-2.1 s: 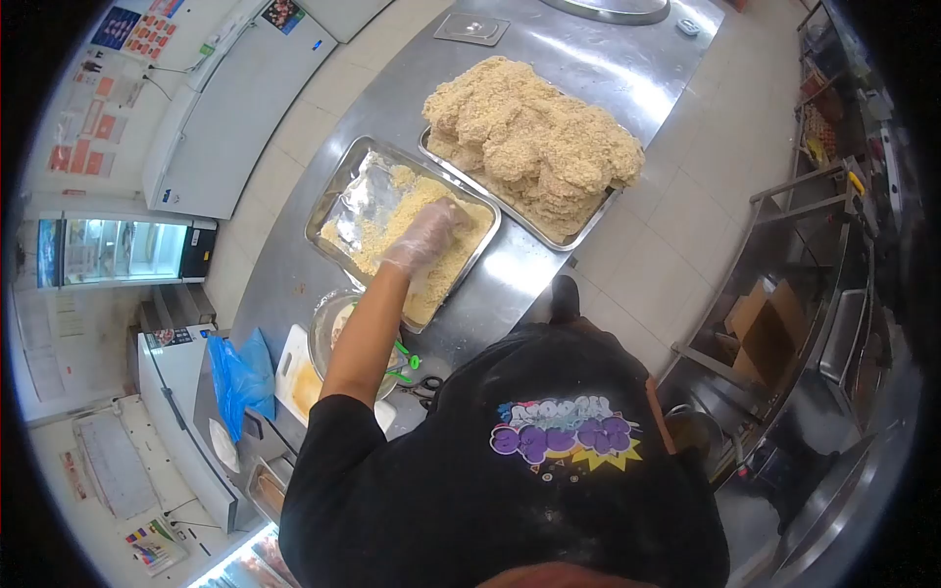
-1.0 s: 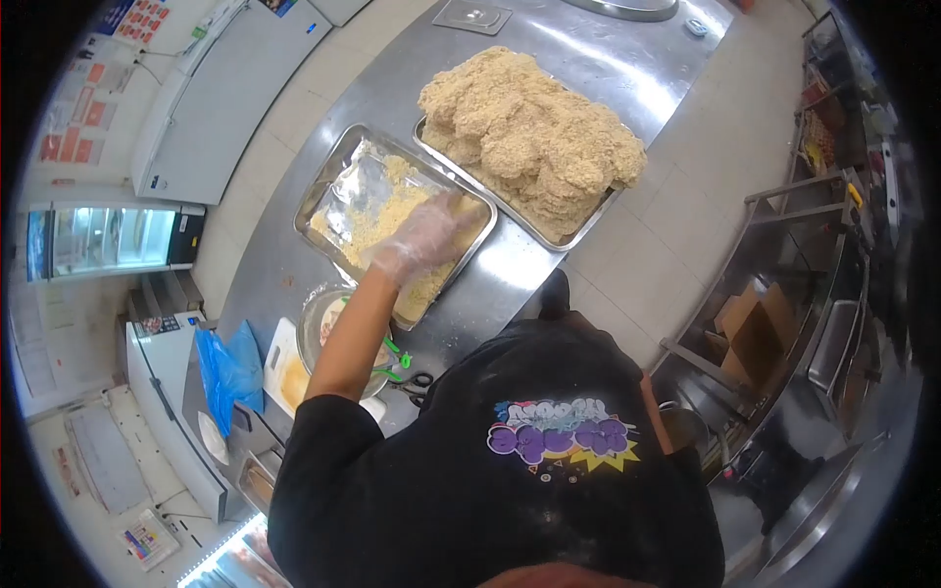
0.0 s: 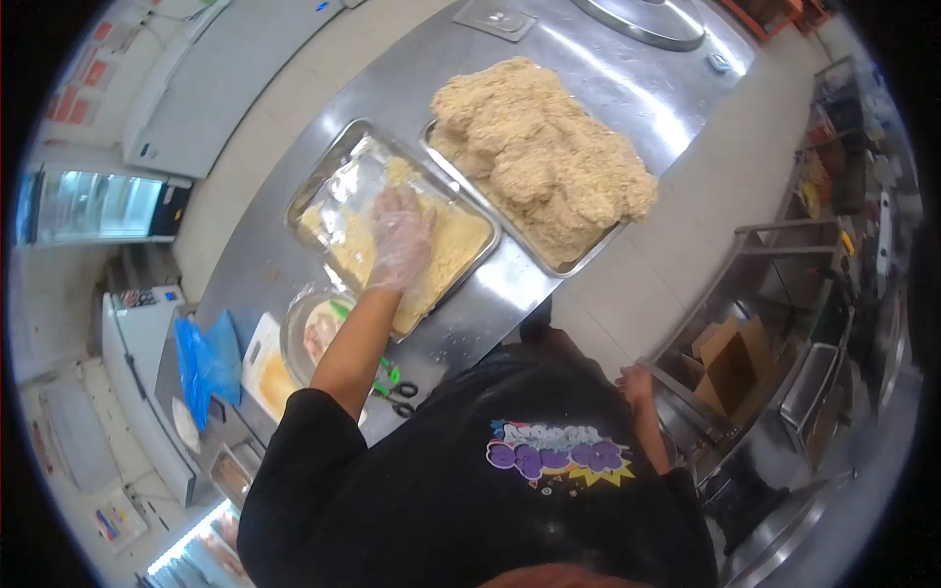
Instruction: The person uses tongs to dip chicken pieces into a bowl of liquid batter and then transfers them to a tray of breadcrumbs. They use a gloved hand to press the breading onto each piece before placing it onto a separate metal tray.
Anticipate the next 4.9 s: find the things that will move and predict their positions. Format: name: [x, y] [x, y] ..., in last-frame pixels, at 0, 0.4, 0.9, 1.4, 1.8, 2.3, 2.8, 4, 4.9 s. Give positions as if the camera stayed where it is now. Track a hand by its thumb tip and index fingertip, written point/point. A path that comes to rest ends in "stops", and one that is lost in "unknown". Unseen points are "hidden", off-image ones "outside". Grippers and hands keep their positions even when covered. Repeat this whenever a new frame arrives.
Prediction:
breaded chicken piece: hidden hidden hidden hidden [388, 226] [382, 214] [415, 237] [404, 231] [404, 223]
left hand: [430, 212]/[403, 188] [412, 198]/[405, 182] [399, 212]/[392, 195] [395, 200]/[390, 177] [387, 203]/[377, 196] [389, 223]/[382, 217] [411, 280]/[383, 232] [415, 231]/[413, 229] [397, 227]/[387, 217]
right hand: [617, 370]/[615, 375] [600, 423]/[599, 429] [597, 412]/[597, 416] [599, 409]/[600, 404] [602, 400]/[603, 395] [605, 368]/[607, 368] [601, 382]/[604, 385] [597, 394]/[597, 398] [595, 392]/[596, 396]

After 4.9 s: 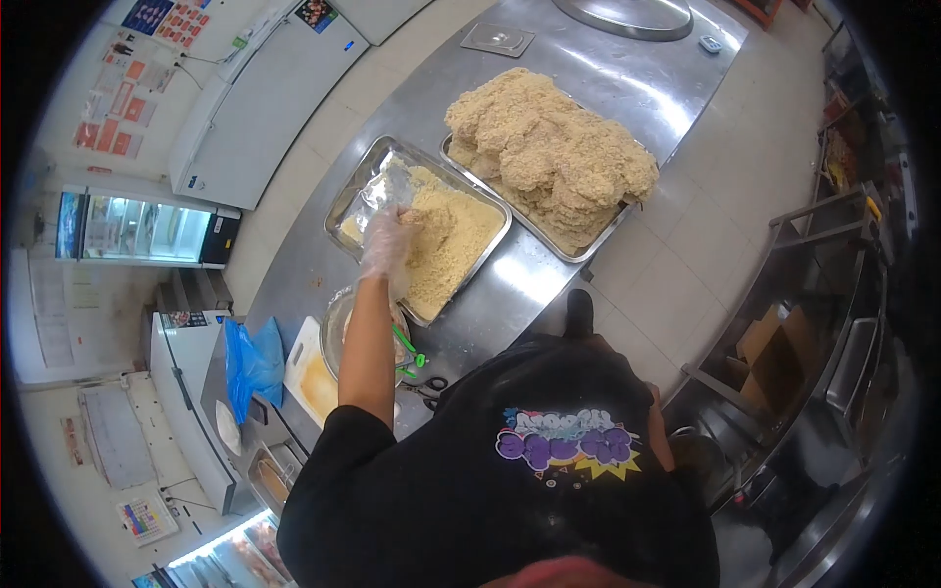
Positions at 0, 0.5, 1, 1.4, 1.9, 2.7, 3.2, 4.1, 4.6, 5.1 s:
green-tipped metal tongs: [407, 354] [407, 354] [407, 354] [407, 354] [407, 354] [384, 331] [382, 329] [396, 329] [398, 360] [377, 347]
breaded chicken piece: [428, 226] [423, 221] [496, 123] [526, 153] stops
battered chicken piece: hidden hidden hidden hidden [376, 342] [376, 342] [377, 345] [367, 338] [355, 361] [342, 366]
left hand: [417, 224]/[409, 217] [394, 222]/[401, 211] [474, 122]/[477, 111] [509, 150]/[509, 136] [374, 272]/[371, 268] [344, 415]/[332, 407] stops
right hand: [630, 391]/[631, 396] [627, 384]/[626, 388] [622, 383]/[622, 386] [643, 386]/[644, 391] [642, 345]/[632, 344] [364, 365]/[366, 337] [364, 355]/[366, 344] [379, 359]/[388, 346] [386, 383]/[384, 372] [364, 368]/[370, 363]

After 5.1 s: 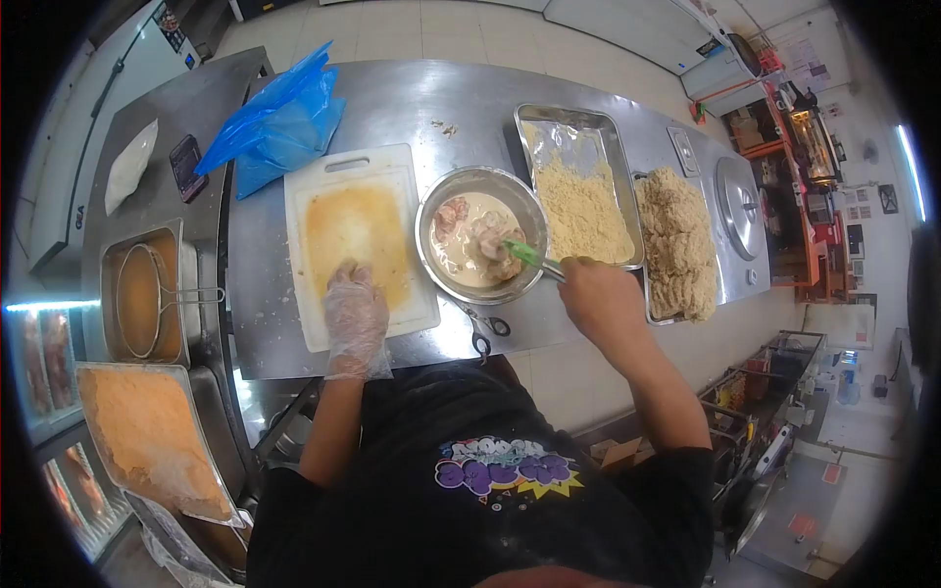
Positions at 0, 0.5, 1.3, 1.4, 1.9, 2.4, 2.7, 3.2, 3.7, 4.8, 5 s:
green-tipped metal tongs: [540, 263] [541, 276] [535, 260] [530, 256] [567, 250] [621, 266] [559, 256] [536, 257] stops
battered chicken piece: [497, 247] [494, 252] [497, 245] [495, 243] [508, 229] [582, 237] [584, 239] [584, 239] [584, 239] [586, 215] [586, 216]
left hand: [377, 289]/[363, 270] [378, 290]/[364, 268] [379, 290]/[364, 267] [379, 290]/[364, 267] [378, 290]/[365, 267] [379, 288]/[366, 266] [378, 286]/[366, 266] [445, 238]/[437, 220] [565, 250]/[550, 216] [599, 220]/[598, 219] [618, 206]/[612, 188]
right hand: [572, 283]/[576, 283] [572, 294]/[573, 291] [563, 273]/[564, 271] [556, 268]/[558, 266] [592, 275]/[602, 271] [645, 293]/[654, 283] [565, 291]/[583, 264] [590, 276]/[604, 256] [662, 336]/[661, 323] [611, 399]/[607, 399] [610, 403]/[605, 403]

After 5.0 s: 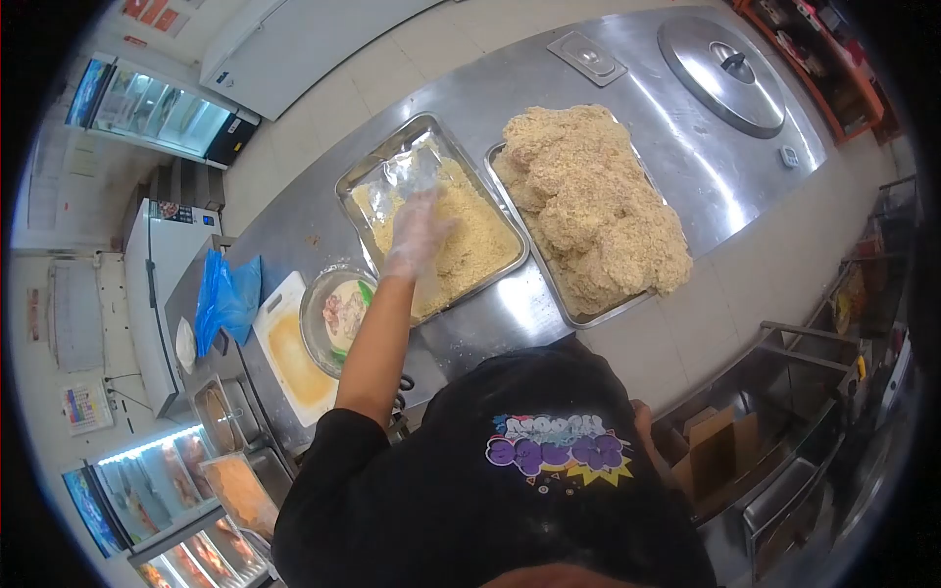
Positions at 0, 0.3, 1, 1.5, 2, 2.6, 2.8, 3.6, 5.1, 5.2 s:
battered chicken piece: [444, 243] [444, 244] [444, 246] [424, 234] [425, 210] [444, 236] [444, 236] [442, 229] [454, 223] [442, 222]
left hand: [457, 218]/[448, 200] [466, 226]/[457, 196] [448, 245]/[450, 247] [437, 240]/[433, 225] [435, 224]/[429, 214] [412, 240]/[408, 233] [435, 270]/[413, 247] [444, 237]/[438, 215] [454, 239]/[464, 229] [444, 231]/[449, 219]
right hand: [624, 404]/[622, 404] [620, 414]/[618, 415] [618, 411]/[617, 410] [616, 410]/[618, 408] [613, 416]/[614, 413] [609, 415]/[610, 410] [608, 408]/[607, 406] stops

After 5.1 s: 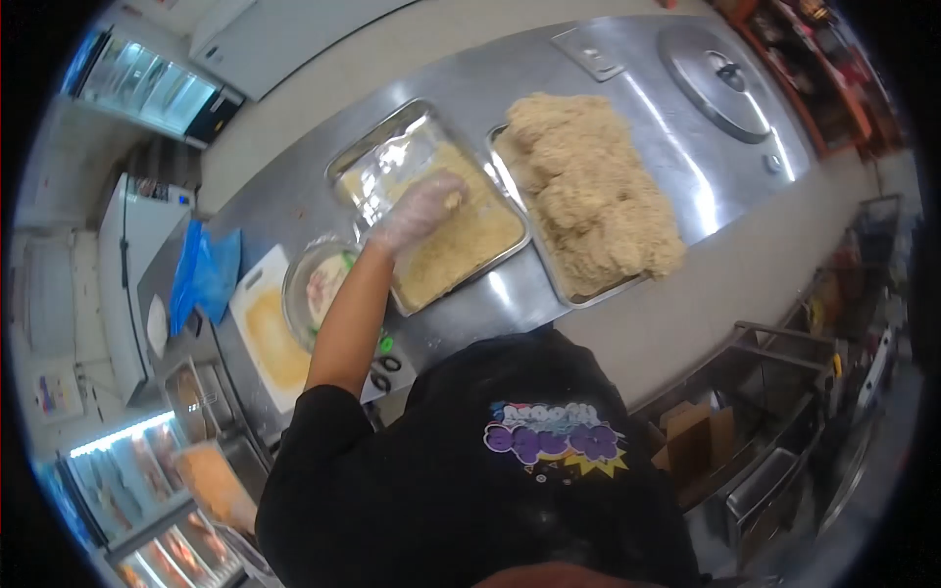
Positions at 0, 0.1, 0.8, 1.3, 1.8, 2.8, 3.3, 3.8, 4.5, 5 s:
battered chicken piece: [454, 198] [443, 196] hidden hidden hidden hidden hidden hidden hidden [462, 223]
left hand: [455, 214]/[465, 204] [445, 205]/[450, 193] [459, 180]/[443, 163] [473, 175]/[444, 153] [457, 149]/[428, 134] [464, 181]/[450, 168] [463, 174]/[444, 158] [442, 178]/[430, 165] [430, 203]/[428, 185] [437, 224]/[445, 221]
right hand: [587, 395]/[591, 394] [589, 394]/[593, 394] [589, 379]/[590, 382] [585, 414]/[585, 416] [597, 398]/[598, 388] [588, 405]/[590, 401] [587, 402]/[587, 400] [585, 393]/[585, 388] [585, 391]/[587, 389] [593, 387]/[591, 391]

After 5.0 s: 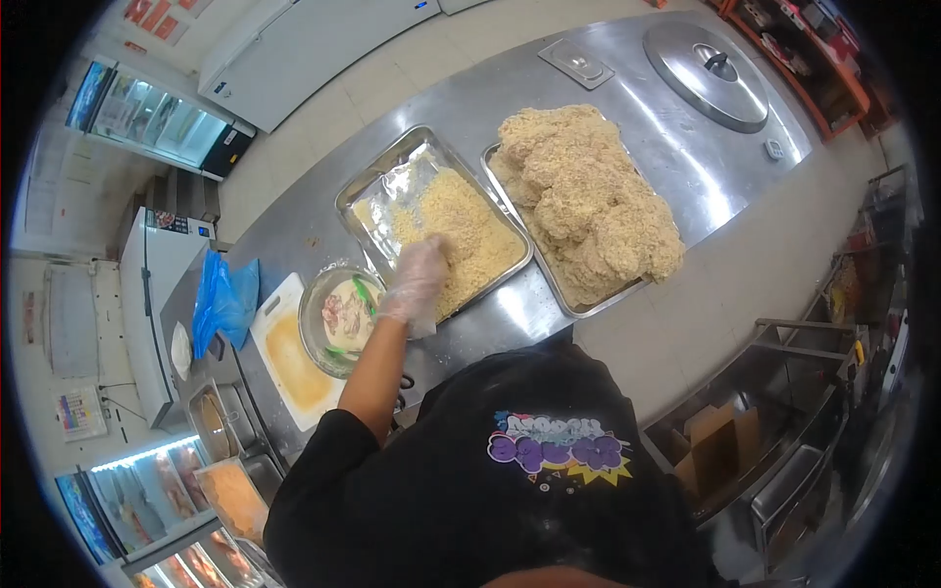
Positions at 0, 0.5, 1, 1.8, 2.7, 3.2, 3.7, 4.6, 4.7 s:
battered chicken piece: [456, 243] [454, 244] [454, 244] hidden [443, 220] [442, 225] [436, 229] [732, 232] [706, 230]
left hand: [437, 245]/[445, 242] [432, 259]/[419, 236] [444, 260]/[429, 243] [451, 238]/[451, 238] [451, 229]/[442, 210] [433, 227]/[430, 216] [411, 211]/[410, 207] [684, 205]/[680, 198] [654, 200]/[655, 194]
right hand: [609, 396]/[607, 400] [609, 390]/[606, 391] [603, 397]/[605, 397] [599, 413]/[601, 409] [599, 402]/[605, 397] [602, 391]/[605, 389] [596, 394]/[600, 393] [604, 401]/[608, 400] [603, 403]/[608, 399]

